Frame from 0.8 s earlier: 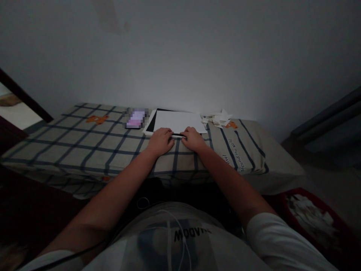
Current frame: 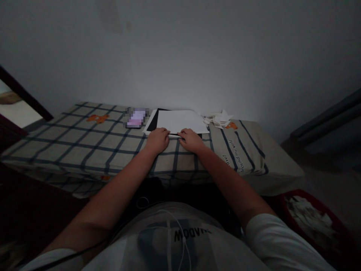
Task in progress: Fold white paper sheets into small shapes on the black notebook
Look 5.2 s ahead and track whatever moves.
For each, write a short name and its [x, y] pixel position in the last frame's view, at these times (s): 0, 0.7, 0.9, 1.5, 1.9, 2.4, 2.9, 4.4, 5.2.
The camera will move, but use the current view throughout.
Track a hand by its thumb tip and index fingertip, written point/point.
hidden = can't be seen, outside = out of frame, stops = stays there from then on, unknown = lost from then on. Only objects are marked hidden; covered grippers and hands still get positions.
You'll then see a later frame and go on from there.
left hand: [168, 136]/[171, 133] [164, 132]/[166, 130] [163, 130]/[164, 127] [163, 130]/[163, 127] [175, 141]/[174, 135] [174, 141]/[167, 133] [175, 141]/[167, 133] [180, 142]/[174, 136] [181, 144]/[176, 136]
right hand: [179, 140]/[177, 134] [174, 133]/[175, 134] [173, 132]/[174, 133] [174, 133]/[174, 133] [174, 133]/[175, 133] [174, 132]/[175, 133] [176, 132]/[177, 133] [179, 139]/[177, 138] [181, 141]/[178, 137]

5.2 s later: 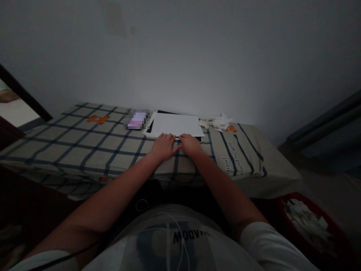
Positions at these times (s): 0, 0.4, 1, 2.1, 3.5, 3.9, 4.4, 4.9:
left hand: [182, 146]/[177, 138] [181, 146]/[176, 137] [180, 145]/[173, 136] [183, 146]/[179, 137] [177, 146]/[169, 135] [176, 145]/[166, 134] [170, 139]/[172, 138] [175, 132]/[176, 132]
right hand: [182, 143]/[178, 139] [181, 143]/[177, 138] [182, 142]/[180, 138] [195, 141]/[194, 139] [195, 139]/[194, 138] [194, 140]/[195, 140] [192, 139]/[190, 136] [179, 132]/[179, 131]

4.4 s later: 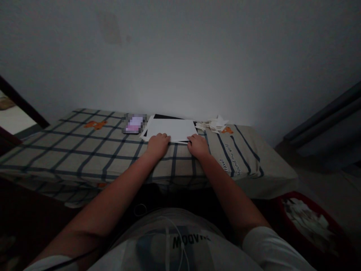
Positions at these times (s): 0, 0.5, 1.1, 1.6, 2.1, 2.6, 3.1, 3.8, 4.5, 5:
white paper sheet: [171, 129] [176, 126] [173, 125] [174, 125] [175, 129] [174, 128] [174, 126] [174, 124] [173, 124] [172, 121]
left hand: [168, 142]/[169, 141] [172, 135]/[173, 135] [172, 120]/[170, 120] [168, 119]/[166, 121] [172, 123]/[170, 126] [171, 121]/[170, 125] [168, 120]/[169, 117] [170, 122]/[171, 123] [170, 123]/[172, 124] [174, 126]/[176, 127]
right hand: [189, 142]/[188, 138] [177, 135]/[176, 134] [177, 122]/[176, 123] [176, 126]/[175, 127] [173, 125]/[174, 125] [175, 128]/[175, 129] [176, 129]/[176, 130] stops

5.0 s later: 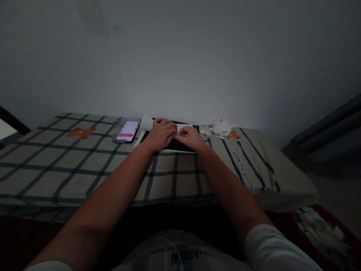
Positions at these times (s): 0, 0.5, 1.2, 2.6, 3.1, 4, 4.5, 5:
white paper sheet: [172, 128] [171, 127] [167, 128] [176, 129] [173, 132] [178, 133] [178, 136] [181, 138]
left hand: [175, 134]/[177, 134] [177, 136]/[179, 135] [169, 131]/[170, 131] [173, 131]/[174, 131] [158, 121]/[159, 121] [162, 121]/[164, 122] [165, 125]/[169, 125] [167, 127]/[169, 127]
right hand: [179, 137]/[179, 138] [180, 137]/[181, 137] [190, 137]/[190, 137] [176, 135]/[175, 136] [177, 135]/[179, 139] [175, 131]/[177, 138] [168, 123]/[166, 126] [170, 128]/[169, 128]

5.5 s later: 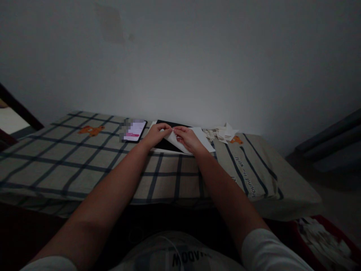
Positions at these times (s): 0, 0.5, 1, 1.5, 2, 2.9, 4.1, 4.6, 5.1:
right hand: [174, 130]/[173, 130] [174, 131]/[174, 130] [174, 132]/[174, 132] [174, 133]/[173, 130] [174, 133]/[174, 133] [175, 134]/[175, 135] stops

